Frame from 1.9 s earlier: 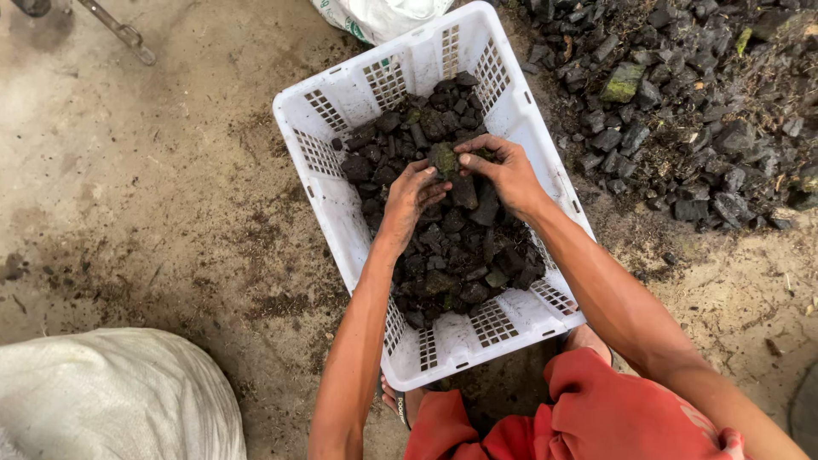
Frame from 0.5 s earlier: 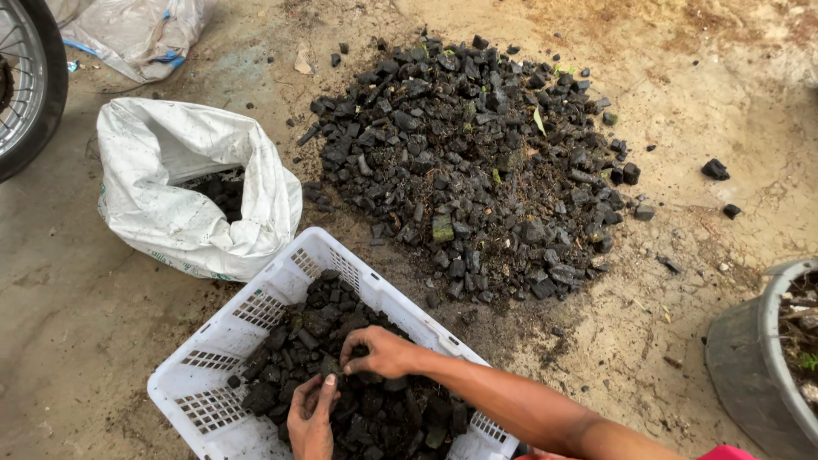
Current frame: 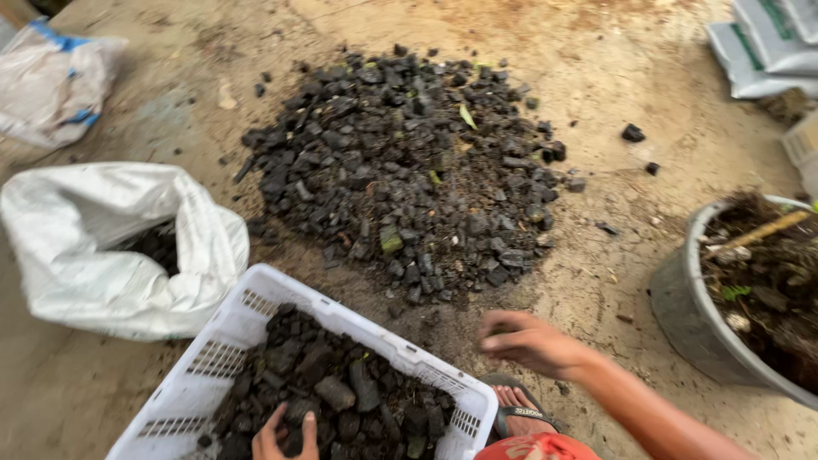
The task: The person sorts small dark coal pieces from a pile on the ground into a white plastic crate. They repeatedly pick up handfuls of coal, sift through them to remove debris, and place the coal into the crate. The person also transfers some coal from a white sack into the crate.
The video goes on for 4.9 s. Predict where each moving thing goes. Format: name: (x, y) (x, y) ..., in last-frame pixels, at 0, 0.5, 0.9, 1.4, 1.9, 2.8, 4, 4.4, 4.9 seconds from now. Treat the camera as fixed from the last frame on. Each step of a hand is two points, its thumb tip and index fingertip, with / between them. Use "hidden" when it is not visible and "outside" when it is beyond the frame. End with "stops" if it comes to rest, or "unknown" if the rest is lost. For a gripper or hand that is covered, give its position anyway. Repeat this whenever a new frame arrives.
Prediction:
white plastic crate: (307, 415) (307, 415) (308, 373) (244, 455) (252, 430) (266, 389) (269, 396) (267, 399) (281, 385)
small clump of debris: (493, 337) (758, 198) hidden hidden hidden hidden hidden hidden hidden
small root scrap: hidden hidden hidden hidden hidden hidden hidden (247, 359) (464, 273)
left hand: (301, 409)/(275, 405) (292, 400)/(263, 407) (265, 436)/(231, 459) outside outside outside outside outside outside
right hand: (489, 347)/(487, 342) (744, 209)/(750, 200) (541, 283)/(543, 269) (339, 355)/(334, 337) (389, 314)/(386, 305) (356, 277)/(360, 273) (269, 322)/(249, 331) (243, 357)/(244, 354) (474, 275)/(461, 256)

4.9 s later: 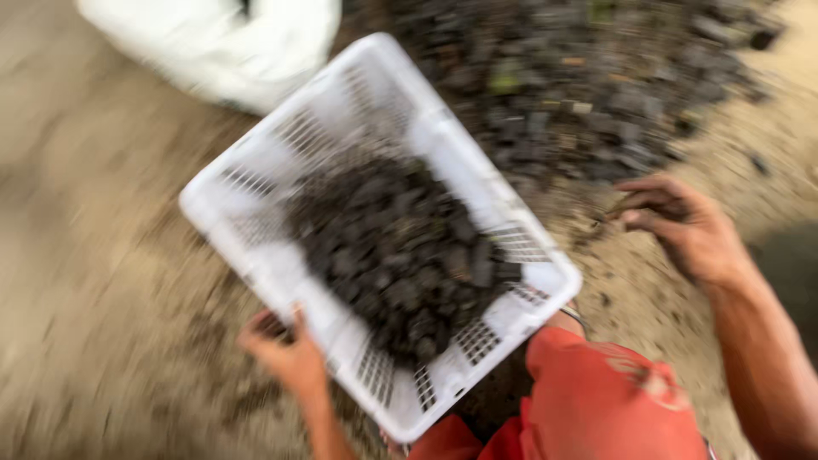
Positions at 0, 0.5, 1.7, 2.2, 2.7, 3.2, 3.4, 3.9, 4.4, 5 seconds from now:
white plastic crate: (380, 240) (384, 255) (387, 276) (347, 287) stops
small white woven sack: (217, 32) (217, 32) (94, 199) (41, 399) (174, 367) (102, 392) (118, 402) stops
handful of coal pieces: hidden hidden hidden hidden hidden hidden hidden hidden (391, 259) (283, 264)
left hand: (298, 309)/(266, 315) (294, 254)/(246, 260) (256, 270)/(230, 279) outside/(43, 449) (155, 344)/(76, 344) (202, 356)/(145, 346) (261, 311)/(237, 296) (275, 323)/(223, 322) (269, 319)/(247, 310) (346, 311)/(337, 304)
right hand: (627, 219)/(621, 191) outside outside outside/(73, 446) (236, 439)/(271, 396) (202, 281)/(200, 267) (336, 288)/(323, 258) (366, 284)/(337, 260) (374, 277)/(349, 259) (257, 250)/(245, 262)

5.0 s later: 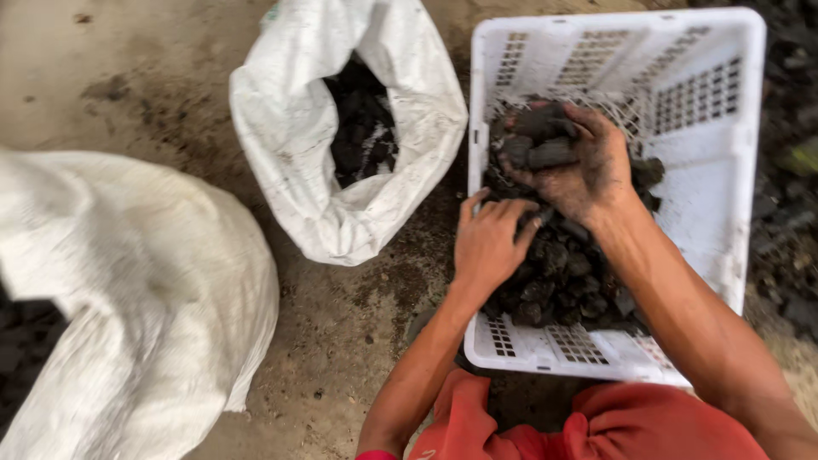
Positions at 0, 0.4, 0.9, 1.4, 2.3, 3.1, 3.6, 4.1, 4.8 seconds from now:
handful of coal pieces: (542, 138) (358, 117) (358, 117) hidden hidden hidden hidden hidden hidden
left hand: (538, 220)/(531, 209) (453, 169)/(454, 163) (479, 150)/(453, 118) (518, 165)/(491, 131) (515, 164)/(488, 132) (506, 165)/(485, 136) stops
right hand: (566, 104)/(532, 106) (528, 98)/(538, 68) (516, 167)/(554, 120) (532, 175)/(546, 133) (574, 136)/(580, 125) (546, 122)/(555, 124) (548, 172)/(560, 159) (576, 151)/(579, 138) (570, 144)/(563, 116)

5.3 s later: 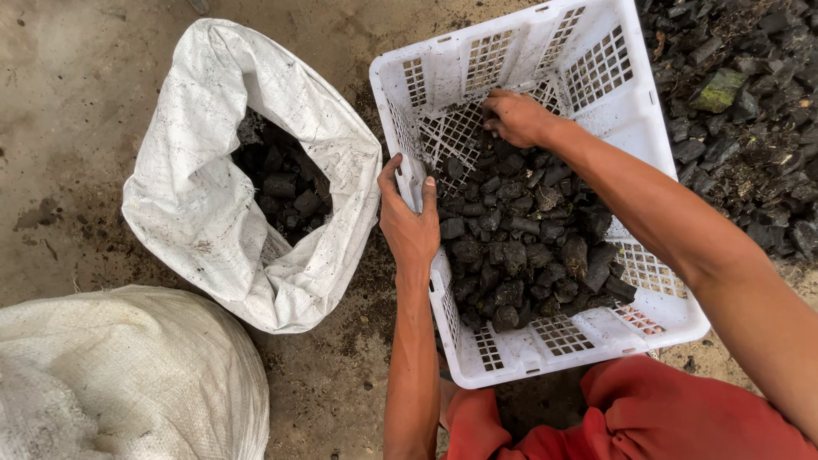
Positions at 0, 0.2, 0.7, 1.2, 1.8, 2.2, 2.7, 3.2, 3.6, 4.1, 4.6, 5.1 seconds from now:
left hand: (430, 179)/(399, 159) (430, 178)/(398, 157) (432, 178)/(400, 158) (534, 191)/(525, 159) (493, 171)/(497, 151) (494, 177)/(503, 149) (477, 199)/(486, 181) (497, 209)/(490, 196) (487, 221)/(477, 219) (490, 219)/(482, 213) (479, 213)/(468, 198) (511, 191)/(488, 180)
right hand: (485, 129)/(485, 120) (487, 146)/(479, 124) (494, 131)/(496, 132) (543, 167)/(535, 158) (525, 186)/(530, 176) (515, 182)/(514, 172) (489, 203)/(490, 195) (490, 207)/(491, 203) (499, 228)/(497, 223) (502, 221)/(491, 210) (493, 216)/(479, 201) (509, 210)/(506, 200)

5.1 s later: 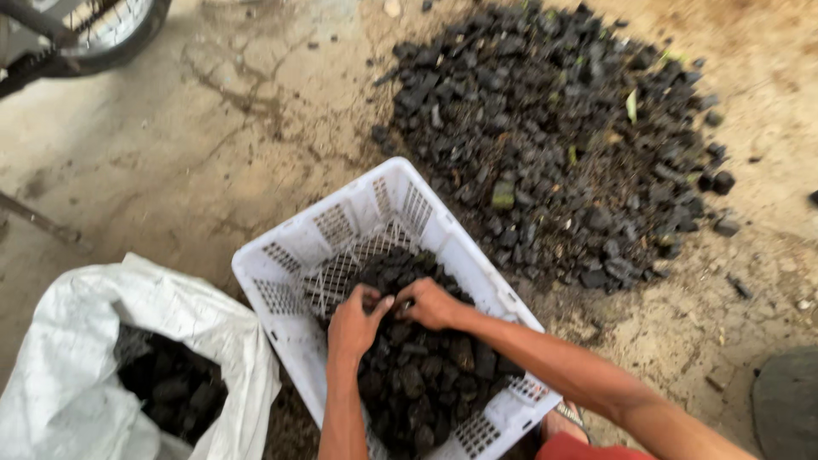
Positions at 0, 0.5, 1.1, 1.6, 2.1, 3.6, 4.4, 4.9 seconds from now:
bunch of thin root fibers: hidden (403, 287) (400, 276) (432, 268) (433, 277) (428, 316) outside hidden
left hand: (391, 301)/(373, 298) (399, 300)/(392, 291) (382, 287)/(372, 263) (376, 282)/(371, 278) (384, 286)/(378, 283) (384, 296)/(378, 294) (399, 291)/(394, 283) (363, 306)/(356, 297)
right hand: (403, 314)/(399, 306) (401, 290)/(397, 290) (406, 274)/(403, 270) (430, 276)/(426, 273) (426, 288)/(430, 279) (422, 326)/(425, 323) outside outside

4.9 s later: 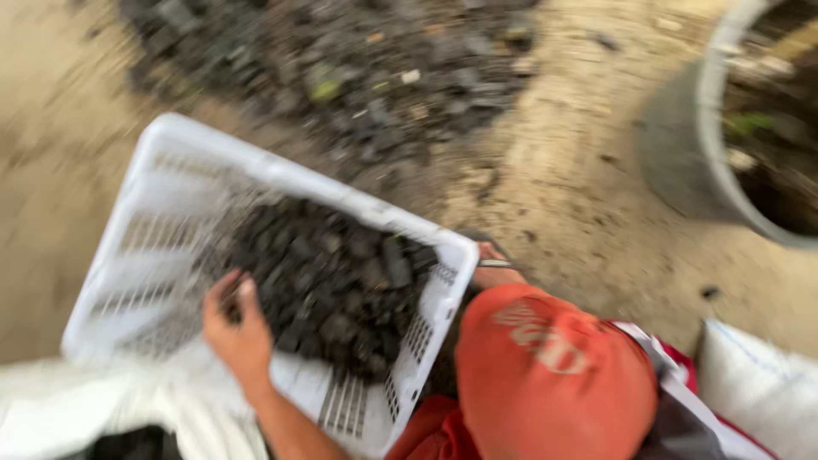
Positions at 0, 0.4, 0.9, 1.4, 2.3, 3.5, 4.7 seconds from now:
white plastic crate: (271, 291) (289, 257) (273, 265) (254, 303) (263, 263) (284, 234) (284, 234)
left hand: (243, 282)/(233, 276) (260, 368)/(234, 378) (202, 384)/(194, 383) (135, 407)/(137, 400) (248, 364)/(209, 385) (311, 286)/(288, 286) (302, 289)/(291, 292)
right hand: (747, 156)/(781, 122) (373, 197)/(386, 168) (361, 193)/(365, 172) (331, 200)/(332, 183) (322, 288)/(283, 250) (301, 246)/(292, 237) (309, 280)/(299, 261)

